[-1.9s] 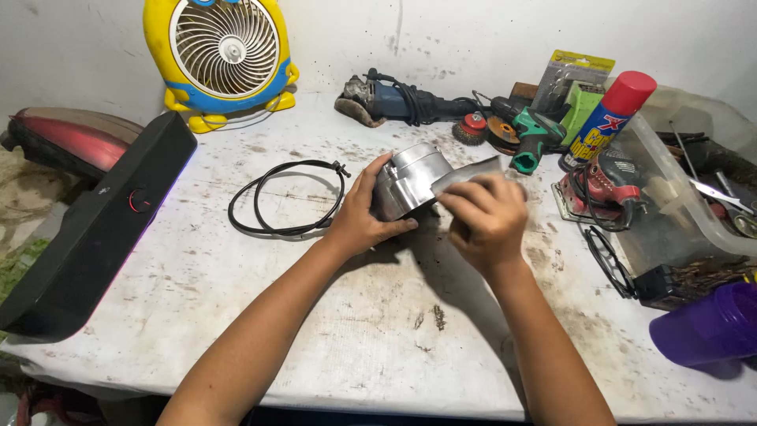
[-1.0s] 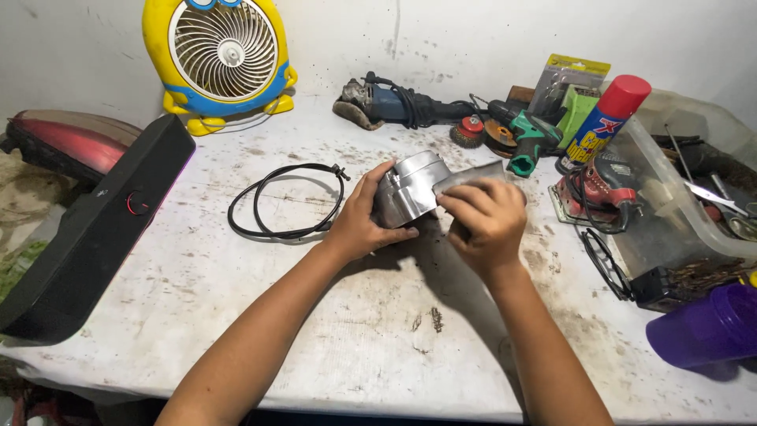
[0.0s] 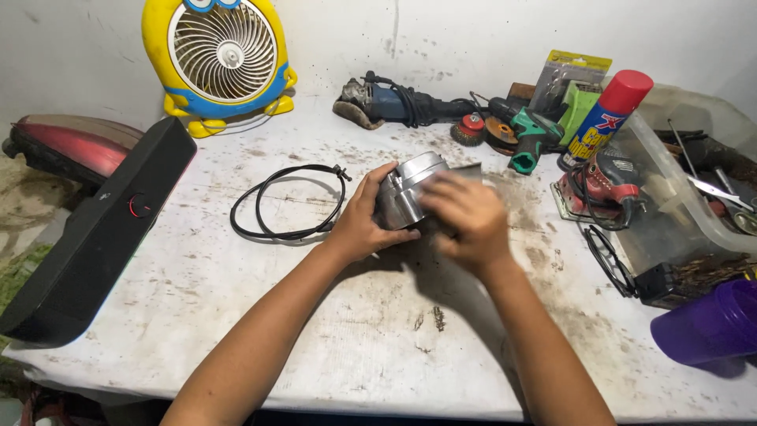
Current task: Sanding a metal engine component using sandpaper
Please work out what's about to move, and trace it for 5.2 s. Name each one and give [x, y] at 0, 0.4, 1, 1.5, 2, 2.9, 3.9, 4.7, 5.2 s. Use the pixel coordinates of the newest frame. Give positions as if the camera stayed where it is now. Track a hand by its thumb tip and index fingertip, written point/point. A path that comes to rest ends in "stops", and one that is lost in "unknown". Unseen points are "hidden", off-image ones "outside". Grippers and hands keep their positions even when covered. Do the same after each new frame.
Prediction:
right hand: [434, 229]/[421, 201] [434, 229]/[422, 194] [445, 226]/[422, 194] [471, 207]/[439, 183] [462, 213]/[442, 178] [435, 232]/[419, 208] [454, 216]/[442, 190] [420, 238]/[415, 219] [448, 218]/[449, 187]

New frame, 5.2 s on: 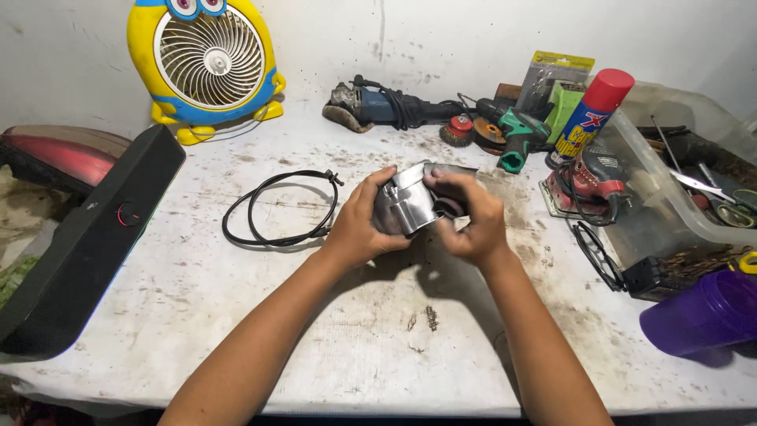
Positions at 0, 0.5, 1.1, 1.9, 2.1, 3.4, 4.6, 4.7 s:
silver metal engine cover: [406, 199] [397, 199] [406, 198] [396, 197] [405, 195] [390, 201] [393, 198] [398, 195]
sheet of sandpaper: [452, 180] [444, 181] [455, 178] [445, 180] [452, 174] [429, 173] [432, 171] [445, 168]
right hand: [435, 217]/[435, 187] [419, 237]/[409, 211] [443, 217]/[436, 203] [418, 236]/[415, 225] [442, 210]/[435, 208] [422, 228]/[418, 225] [429, 226]/[423, 222] [436, 216]/[432, 217]

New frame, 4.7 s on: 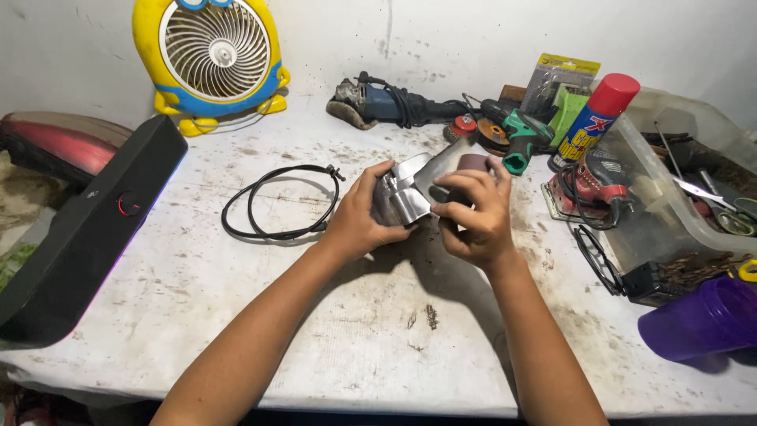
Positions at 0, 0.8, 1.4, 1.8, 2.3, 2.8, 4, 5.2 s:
sheet of sandpaper: [451, 167] [433, 170] [441, 169] [451, 168] [437, 168] [434, 170] [435, 168] [457, 184]
left hand: [411, 232]/[392, 163] [410, 235]/[390, 163] [410, 231]/[391, 162] [412, 229]/[389, 161] [412, 228]/[389, 159] [410, 230]/[389, 161] [408, 228]/[388, 159] [394, 234]/[387, 167]
right hand: [440, 215]/[436, 215] [428, 225]/[422, 222] [435, 222]/[430, 218] [439, 212]/[434, 214] [430, 217]/[426, 215] [422, 221]/[418, 219] [422, 220]/[417, 216] [456, 210]/[448, 200]

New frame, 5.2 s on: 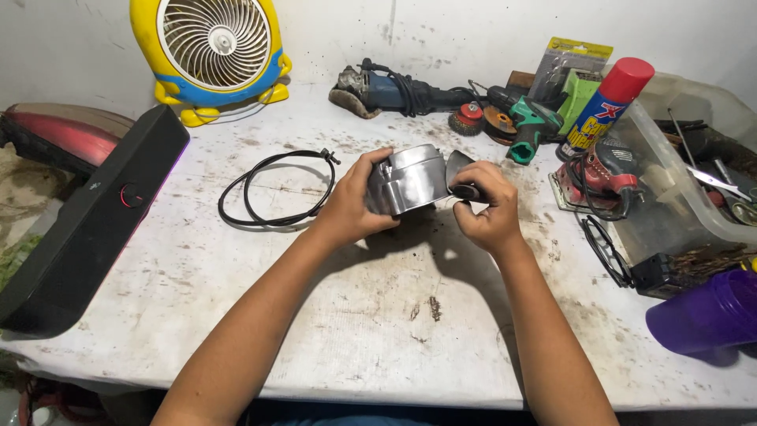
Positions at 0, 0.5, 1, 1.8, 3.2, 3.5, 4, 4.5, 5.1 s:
silver metal engine cover: [409, 180] [406, 182] [397, 181] [400, 173] [404, 176] [393, 177] [404, 176] [394, 177] [402, 178]
sheet of sandpaper: [461, 173] [456, 175] [443, 181] [458, 161] [468, 158] [435, 166] [467, 158] [442, 164] [465, 160]
right hand: [459, 200]/[451, 190] [448, 202]/[440, 206] [404, 223]/[407, 220] [447, 197]/[439, 192] [455, 193]/[447, 194] [411, 211]/[407, 210] [459, 190]/[450, 193] [418, 210]/[412, 207] [452, 204]/[445, 197]

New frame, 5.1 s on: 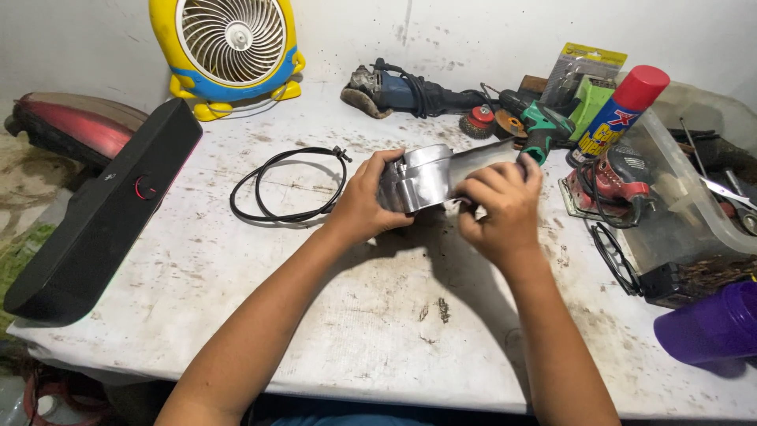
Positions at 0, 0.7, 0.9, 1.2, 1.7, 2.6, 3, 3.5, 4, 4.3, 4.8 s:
sheet of sandpaper: [480, 162] [461, 169] [469, 166] [471, 169] [477, 175] [460, 173] [475, 173] [463, 170] [461, 165] [461, 167] [477, 174]
right hand: [466, 206]/[460, 199] [433, 219]/[431, 211] [453, 210]/[448, 206] [467, 205]/[461, 204] [464, 210]/[458, 200] [455, 216]/[450, 204] [470, 204]/[459, 192] [457, 207]/[450, 196] [428, 216]/[428, 209] [449, 217]/[448, 207] [476, 202]/[468, 194]

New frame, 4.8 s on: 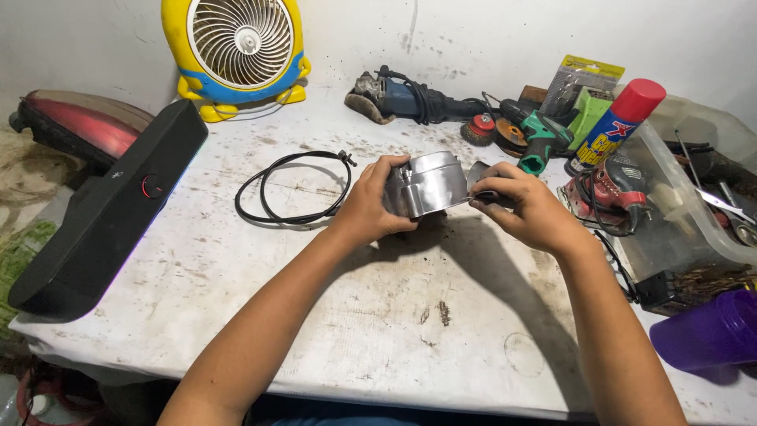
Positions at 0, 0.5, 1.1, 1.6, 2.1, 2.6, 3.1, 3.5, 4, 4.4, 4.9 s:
sheet of sandpaper: [479, 179] [464, 171] [472, 178] [474, 176] [475, 169] [478, 172] [476, 173] [479, 191] [458, 194] [477, 187] [477, 198]
right hand: [477, 206]/[470, 198] [439, 223]/[437, 215] [468, 211]/[458, 202] [471, 212]/[463, 201] [468, 201]/[465, 187] [463, 203]/[465, 171] [451, 210]/[443, 185] [457, 223]/[449, 194] [429, 234]/[419, 204] [472, 211]/[452, 178] [465, 200]/[459, 183]

